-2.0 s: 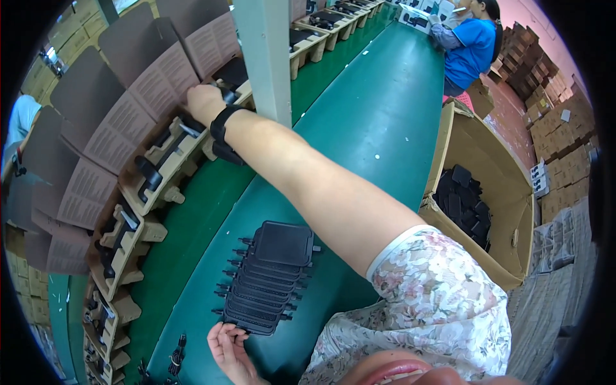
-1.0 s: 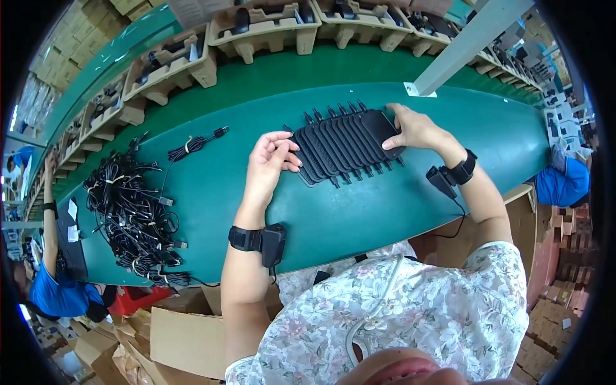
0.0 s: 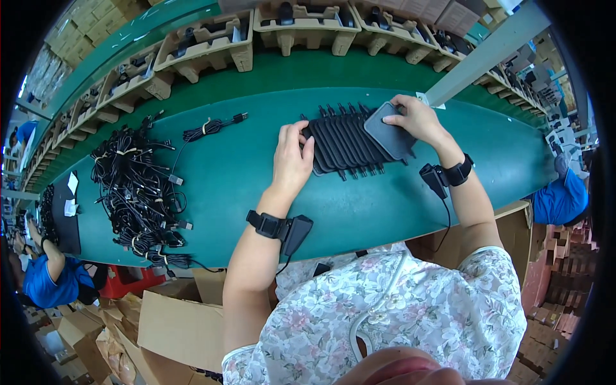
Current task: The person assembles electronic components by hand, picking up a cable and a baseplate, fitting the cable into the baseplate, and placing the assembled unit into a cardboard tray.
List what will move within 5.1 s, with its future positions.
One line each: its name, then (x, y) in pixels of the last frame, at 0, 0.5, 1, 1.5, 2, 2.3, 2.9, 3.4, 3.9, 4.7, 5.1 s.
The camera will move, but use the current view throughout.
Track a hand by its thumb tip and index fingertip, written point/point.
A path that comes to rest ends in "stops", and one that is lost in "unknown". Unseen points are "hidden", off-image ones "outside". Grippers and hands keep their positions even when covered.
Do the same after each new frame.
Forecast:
black baseplate: (390, 131) (419, 21) hidden hidden hidden hidden (458, 31) stops
bundled black cable: (206, 129) (206, 129) (206, 129) (195, 138) (260, 79) (292, 127) (341, 142) (427, 5) hidden hidden hidden
left hand: (311, 141)/(306, 125) (311, 144)/(307, 131) (321, 135)/(317, 124) (264, 121)/(258, 114) (257, 108)/(248, 98) (288, 103)/(311, 108) (323, 127)/(330, 132) (306, 126)/(313, 128) (312, 133)/(317, 135) (302, 130)/(305, 129) (306, 132)/(308, 131)
right hand: (384, 121)/(393, 103) (431, 7)/(438, 8) (402, 14)/(408, 7) (214, 134)/(209, 119) (278, 85)/(271, 70) (292, 99)/(279, 79) (355, 134)/(343, 116) (426, 3)/(431, 8) (400, 17)/(404, 20) (412, 30)/(413, 24) (416, 33)/(415, 27)

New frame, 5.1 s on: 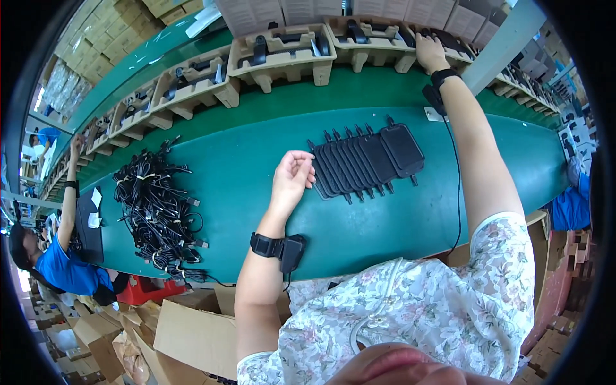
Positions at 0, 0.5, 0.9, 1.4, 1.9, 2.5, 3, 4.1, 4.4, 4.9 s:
black baseplate: (379, 157) (379, 157) (381, 154) (350, 140) (352, 75) (396, 20) hidden hidden hidden hidden
bundled black cable: hidden hidden hidden hidden hidden hidden hidden (177, 171) (184, 167) (183, 141)
bundled black cable: hidden hidden hidden hidden hidden hidden hidden (224, 201) (237, 204) (237, 204)
left hand: (308, 160)/(311, 158) (307, 156)/(310, 155) (312, 151)/(316, 150) (354, 179)/(358, 181) (293, 154)/(296, 151) (269, 157)/(272, 154) (288, 146)/(287, 146) (303, 147)/(302, 138) (305, 149)/(306, 145) (307, 146)/(306, 139)
right hand: (418, 44)/(417, 37) (399, 62)/(407, 56) (384, 125)/(390, 118) (396, 97)/(395, 89) (377, 67)/(379, 61) (410, 20)/(418, 21) (292, 50)/(289, 41) (237, 197)/(211, 188) (212, 159)/(199, 150) (193, 139)/(197, 134)

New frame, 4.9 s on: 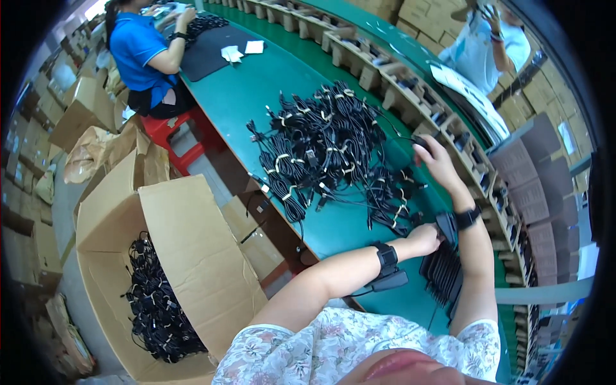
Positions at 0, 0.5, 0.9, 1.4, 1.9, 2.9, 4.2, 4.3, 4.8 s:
black baseplate: (463, 302) (463, 302) (463, 302) (463, 302) (463, 302) (463, 302) (528, 244) (523, 240) hidden
bundled black cable: (420, 143) (466, 195) (468, 233) (447, 275) (543, 244) hidden hidden hidden hidden
left hand: (441, 237)/(443, 232) (450, 201)/(453, 204) (460, 223)/(459, 216) (449, 257)/(448, 268) (446, 228)/(446, 232) (438, 228)/(437, 229) stops
right hand: (416, 147)/(416, 147) (474, 183)/(463, 181) (465, 235)/(468, 223) (448, 273)/(456, 254) (542, 247)/(545, 241) (523, 236)/(523, 239) (536, 240)/(537, 243) (531, 238)/(533, 242) (530, 240)/(534, 237)

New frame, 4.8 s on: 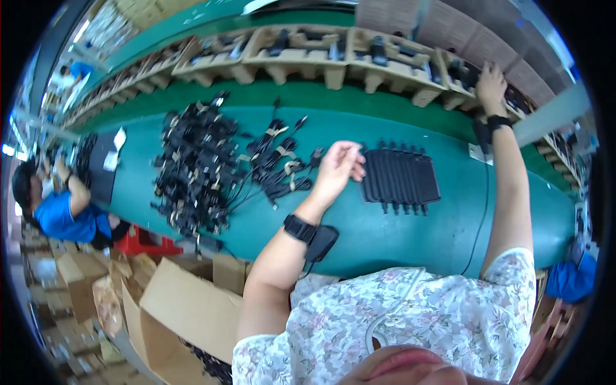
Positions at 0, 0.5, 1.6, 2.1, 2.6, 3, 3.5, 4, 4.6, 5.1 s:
black baseplate: (425, 179) (425, 179) (425, 179) (425, 179) (425, 179) (425, 179) (425, 179) (422, 178) (464, 125) (461, 73)
bundled black cable: (273, 131) (275, 130) (356, 140) (377, 171) (483, 67) (471, 65) hidden hidden hidden hidden
left hand: (352, 148)/(357, 147) (364, 145)/(365, 147) (343, 130)/(350, 121) (371, 160)/(377, 161) (352, 150)/(349, 138) (351, 151)/(345, 138) (354, 155)/(348, 143) (351, 152)/(347, 142) (346, 150)/(345, 142) (344, 156)/(344, 149)
right hand: (480, 68)/(483, 61) (284, 123)/(272, 117) (359, 139)/(353, 129) (392, 174)/(385, 150) (489, 70)/(492, 69) (470, 68)/(475, 67) (478, 80)/(478, 75) (429, 197)/(420, 162) (484, 124)/(483, 111) (468, 60)/(463, 53)

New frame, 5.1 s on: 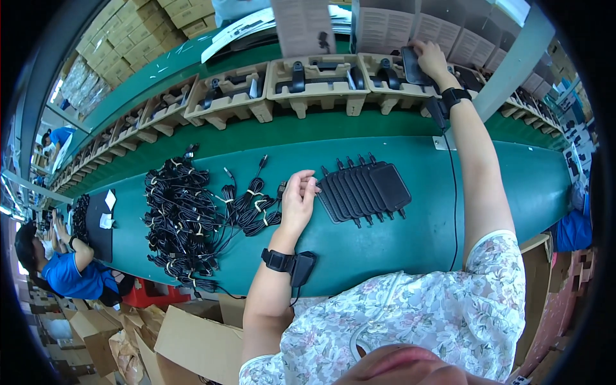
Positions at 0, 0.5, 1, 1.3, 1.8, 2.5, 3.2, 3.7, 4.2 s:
black baseplate: (414, 65) hidden hidden hidden (426, 81) stops
bundled black cable: (254, 190) (254, 190) (255, 191) (256, 146) (327, 138) (331, 199) (413, 52) (399, 56) hidden
left hand: (311, 181)/(310, 174) (321, 174)/(318, 167) (335, 171)/(327, 161) (333, 164)/(323, 154) (306, 163)/(286, 151) (329, 177)/(345, 181) (305, 174)/(318, 167) (312, 179)/(320, 172) (310, 178)/(316, 171)
right hand: (417, 50)/(411, 44) (358, 60)/(358, 55) (265, 197)/(255, 181) (261, 153)/(262, 147) (330, 149)/(328, 141) (339, 193)/(323, 166) (417, 56)/(422, 51) (404, 60)/(409, 60) (415, 62)/(419, 60)

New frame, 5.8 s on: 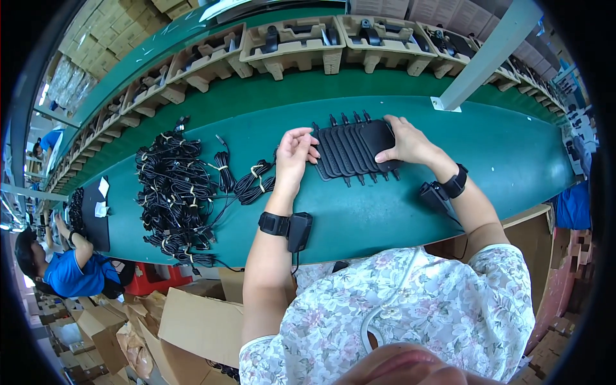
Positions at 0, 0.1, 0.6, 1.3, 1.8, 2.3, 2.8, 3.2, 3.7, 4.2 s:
black baseplate: (385, 143) (384, 141) (411, 26) hidden hidden hidden hidden hidden (443, 35) hidden
bundled black cable: (255, 172) (255, 172) (255, 172) (255, 172) (254, 172) (277, 150) (306, 122) (353, 168) (367, 90) (407, 22)
left hand: (307, 135)/(310, 131) (306, 136)/(309, 132) (307, 141)/(309, 137) (321, 138)/(321, 134) (343, 147)/(341, 140) (308, 129)/(277, 110) (325, 123)/(339, 129) (357, 173)/(355, 194) (339, 151)/(348, 149) (326, 146)/(327, 135)
right hand: (380, 154)/(387, 116) (378, 144)/(386, 115) (422, 10)/(426, 8) (411, 20)/(414, 10) (268, 171)/(253, 161) (313, 109)/(299, 103) (312, 130)/(296, 102) (370, 193)/(339, 157) (382, 90)/(375, 78) (407, 22)/(416, 22)

